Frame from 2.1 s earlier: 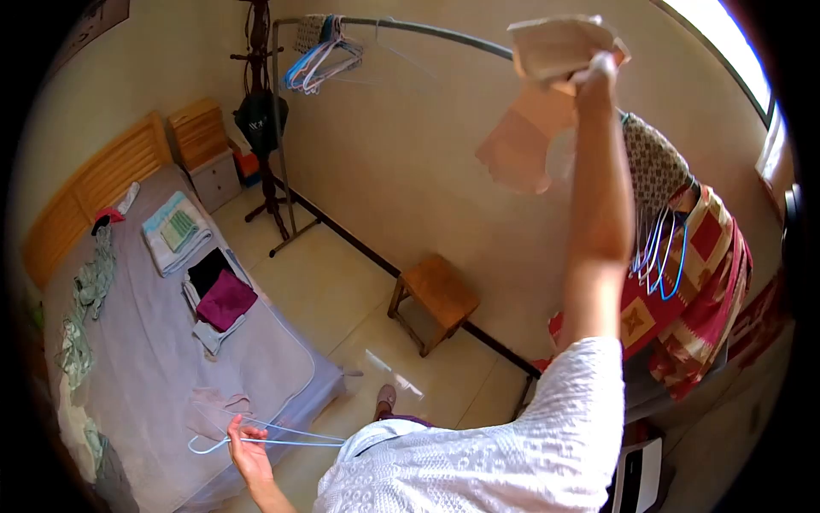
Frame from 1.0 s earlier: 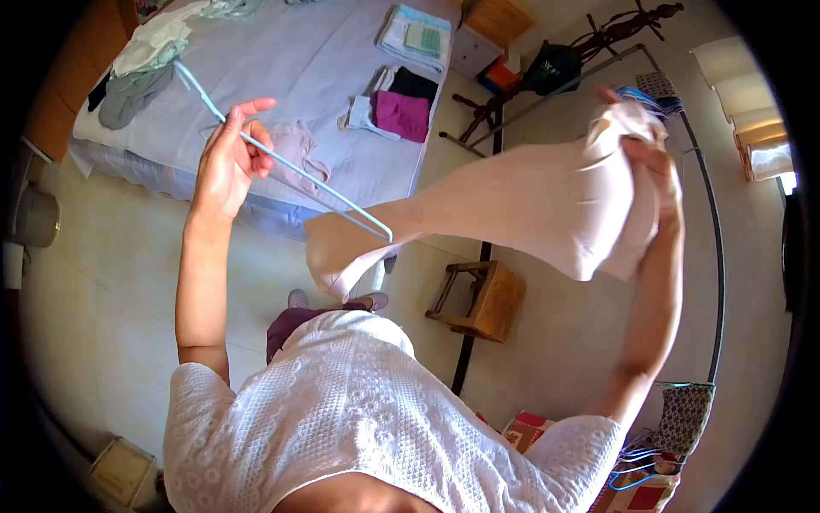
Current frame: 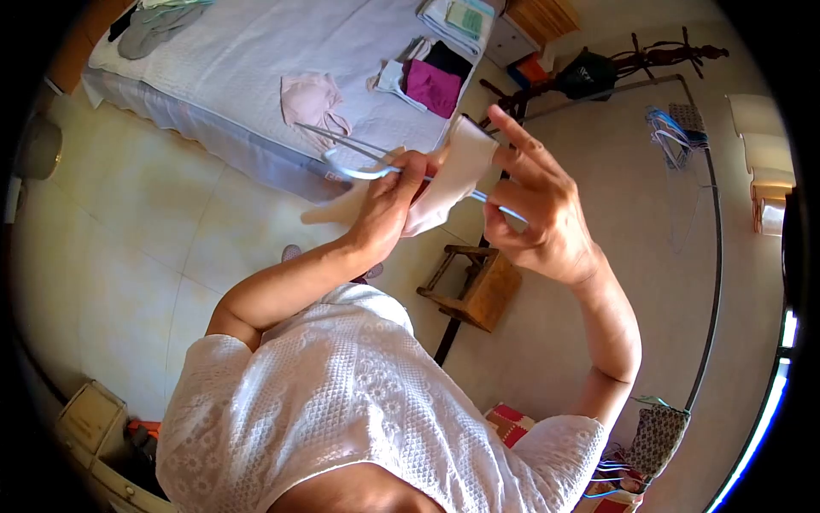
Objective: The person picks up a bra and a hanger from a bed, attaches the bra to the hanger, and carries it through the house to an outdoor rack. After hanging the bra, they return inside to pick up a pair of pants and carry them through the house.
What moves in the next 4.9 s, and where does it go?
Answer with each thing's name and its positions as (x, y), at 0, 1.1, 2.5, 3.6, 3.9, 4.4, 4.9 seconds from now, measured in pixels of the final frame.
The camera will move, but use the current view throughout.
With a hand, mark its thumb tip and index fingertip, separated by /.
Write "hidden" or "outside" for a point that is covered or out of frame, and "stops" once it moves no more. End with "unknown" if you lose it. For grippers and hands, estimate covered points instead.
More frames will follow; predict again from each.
beige bra: (442, 182) (391, 227) (385, 202) (478, 187) (511, 182) (387, 111) (200, 20)
light blue hanger: (397, 167) (484, 153) (535, 198) (502, 175) (538, 145) (438, 45) (111, 64)
left hand: (413, 153)/(437, 168) (459, 182)/(468, 171) (287, 16)/(307, 14) outside outside (298, 16)/outside unknown
right hand: (497, 211)/(496, 206) (479, 149)/(462, 172) (629, 213)/(599, 210) (563, 200)/(556, 192) (599, 181)/(606, 165) (479, 43)/(474, 19) outside

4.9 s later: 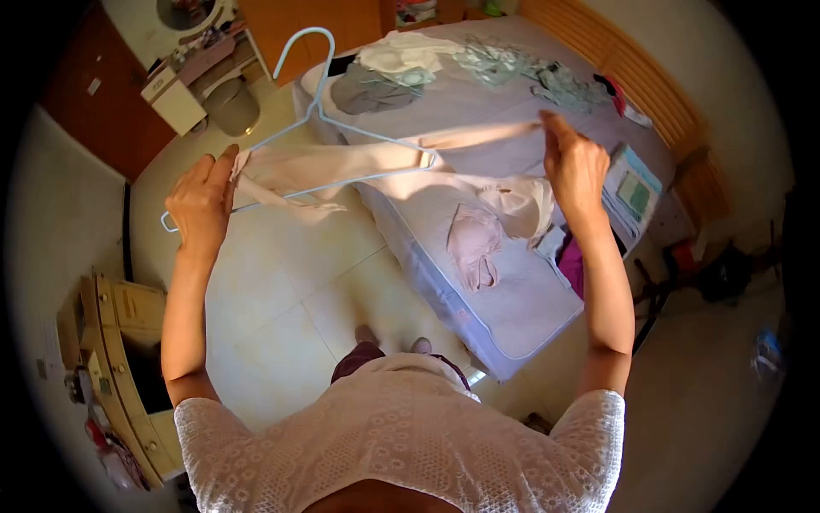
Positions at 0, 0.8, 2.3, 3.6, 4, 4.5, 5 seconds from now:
beige bra: (384, 169) (155, 140) (130, 93) (125, 107) (129, 112) (137, 110) (135, 108)
light blue hanger: (314, 154) (141, 89) (121, 74) (113, 97) (120, 96) (142, 88) (133, 90)
left hand: (232, 166)/(237, 147) (97, 143)/(95, 137) (98, 82)/(99, 77) (103, 99)/(101, 103) (121, 108)/(122, 104) (135, 108)/(136, 109) (131, 107)/(133, 108)
right hand: (549, 133)/(545, 117) (229, 55)/(230, 54) (180, 88)/(188, 74) (140, 128)/(141, 123) (130, 113)/(133, 111) (138, 102)/(137, 102) (139, 99)/(134, 99)

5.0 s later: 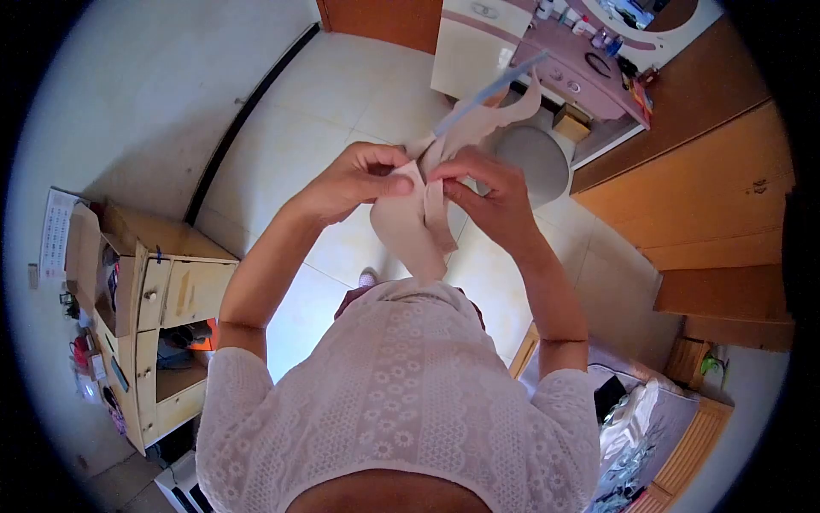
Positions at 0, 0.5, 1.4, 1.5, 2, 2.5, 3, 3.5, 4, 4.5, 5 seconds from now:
beige bra: (416, 212) (407, 240) (420, 251) (422, 251) (445, 243) (482, 197) (424, 61) outside outside outside outside
light blue hanger: (468, 105) (501, 176) (514, 188) (516, 179) (515, 158) (494, 147) (418, 39) outside outside outside outside
brown wooden door: (382, 21) (382, 21) (382, 21) (382, 21) (382, 21) (382, 21) (382, 21) (382, 21) outside outside outside
left hand: (408, 178)/(411, 175) (395, 209)/(395, 202) (412, 219)/(413, 209) (413, 219)/(417, 207) (429, 212)/(441, 197) (431, 191)/(439, 182) (359, 65)/(365, 61) outside outside outside outside
right hand: (452, 187)/(441, 163) (456, 189)/(461, 181) (448, 224)/(441, 211) (450, 224)/(443, 210) (447, 216)/(457, 202) (451, 189)/(451, 186) (371, 67)/(378, 69) outside outside outside outside

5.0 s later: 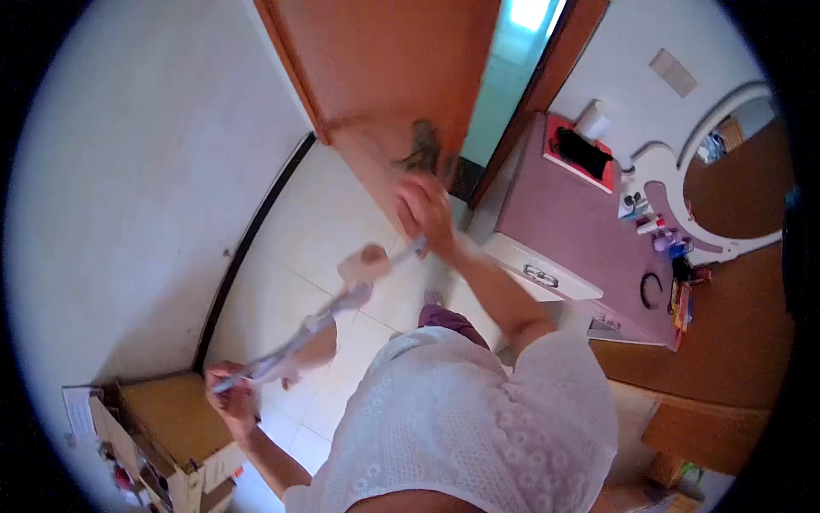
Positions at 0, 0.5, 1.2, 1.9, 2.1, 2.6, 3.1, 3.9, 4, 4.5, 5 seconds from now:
beige bra: (320, 331) (383, 279) (359, 103) (452, 9) outside outside outside outside outside outside outside
light blue hanger: (307, 333) (370, 300) (384, 107) (453, 7) outside outside outside outside outside outside outside
brown wooden door: (384, 83) (190, 110) (247, 72) hidden hidden hidden hidden hidden hidden hidden hidden
left hand: (239, 373)/(232, 374) (335, 331)/(331, 315) (358, 109)/(354, 112) outside outside outside outside outside outside outside outside
right hand: (399, 190)/(398, 172) (296, 242)/(286, 223) (296, 124)/(289, 122) (479, 15)/(476, 24) (489, 9)/(490, 14) outside outside outside outside outside outside

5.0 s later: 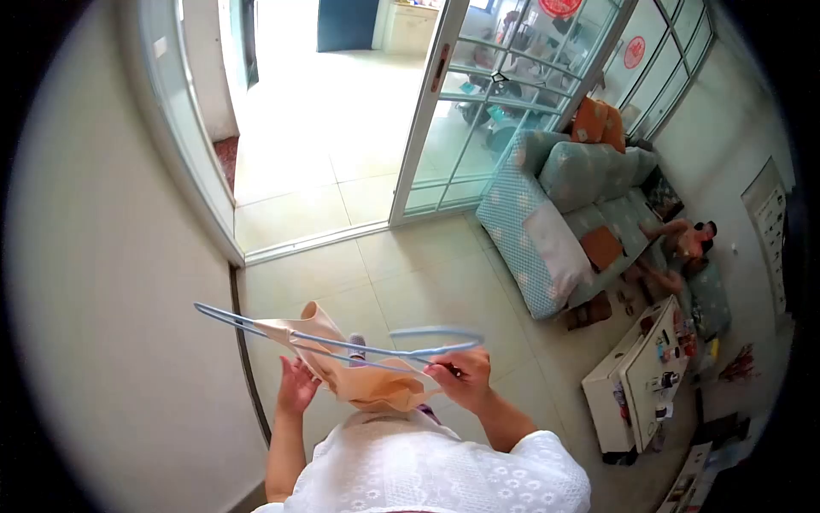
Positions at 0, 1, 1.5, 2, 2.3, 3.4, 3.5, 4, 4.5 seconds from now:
beige bra: (352, 366) (318, 97) (317, 57) (323, 41) (326, 36) (305, 16) (300, 15) (292, 13) (291, 8)
light blue hanger: (365, 349) (345, 74) (329, 41) (327, 32) (327, 25) (304, 16) (300, 14) (291, 11) (288, 8)
left hand: (278, 355)/(304, 339) (292, 120)/(297, 122) (291, 70)/(301, 73) (309, 45)/(314, 48) (310, 41)/(314, 45) (287, 37)/(287, 39) (282, 36)/(282, 37) (269, 34)/(269, 35) (282, 4)/(282, 1)
right hand: (425, 364)/(433, 364) (358, 77)/(359, 81) (343, 42)/(344, 45) (338, 34)/(339, 36) (339, 28)/(341, 29) (314, 14)/(315, 15) (310, 13)/(311, 14) (299, 11)/(298, 11) (294, 8)/(293, 7)

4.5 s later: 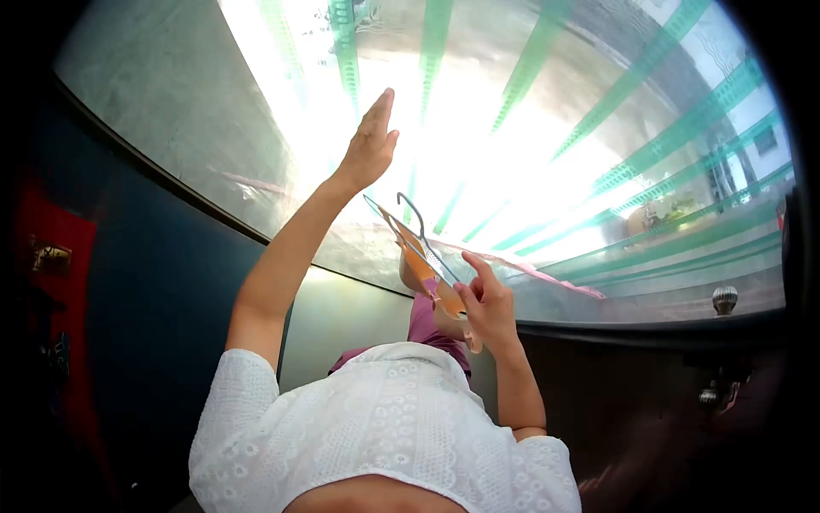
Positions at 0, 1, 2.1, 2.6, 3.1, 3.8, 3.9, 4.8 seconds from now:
beige bra: (429, 276) (432, 28) (261, 9) (192, 20) (131, 36) (109, 52) (112, 50) hidden
light blue hanger: (416, 246) (428, 25) (243, 11) (174, 9) (113, 24) (94, 36) (96, 36) hidden
green-striped plastic door curtain: (461, 141) (328, 54) hidden hidden hidden hidden hidden hidden
left hand: (396, 124)/(407, 95) (300, 63)/(306, 57) (232, 16)/(231, 14) (197, 39)/(191, 39) (186, 68)/(184, 69) (197, 74)/(194, 76) (200, 76)/(197, 79) (229, 57)/(225, 59)
right hand: (453, 284)/(457, 251) (443, 27)/(443, 26) outside outside (128, 9)/(127, 10) (105, 23)/(104, 23) (105, 23)/(104, 23) (166, 44)/(163, 44)

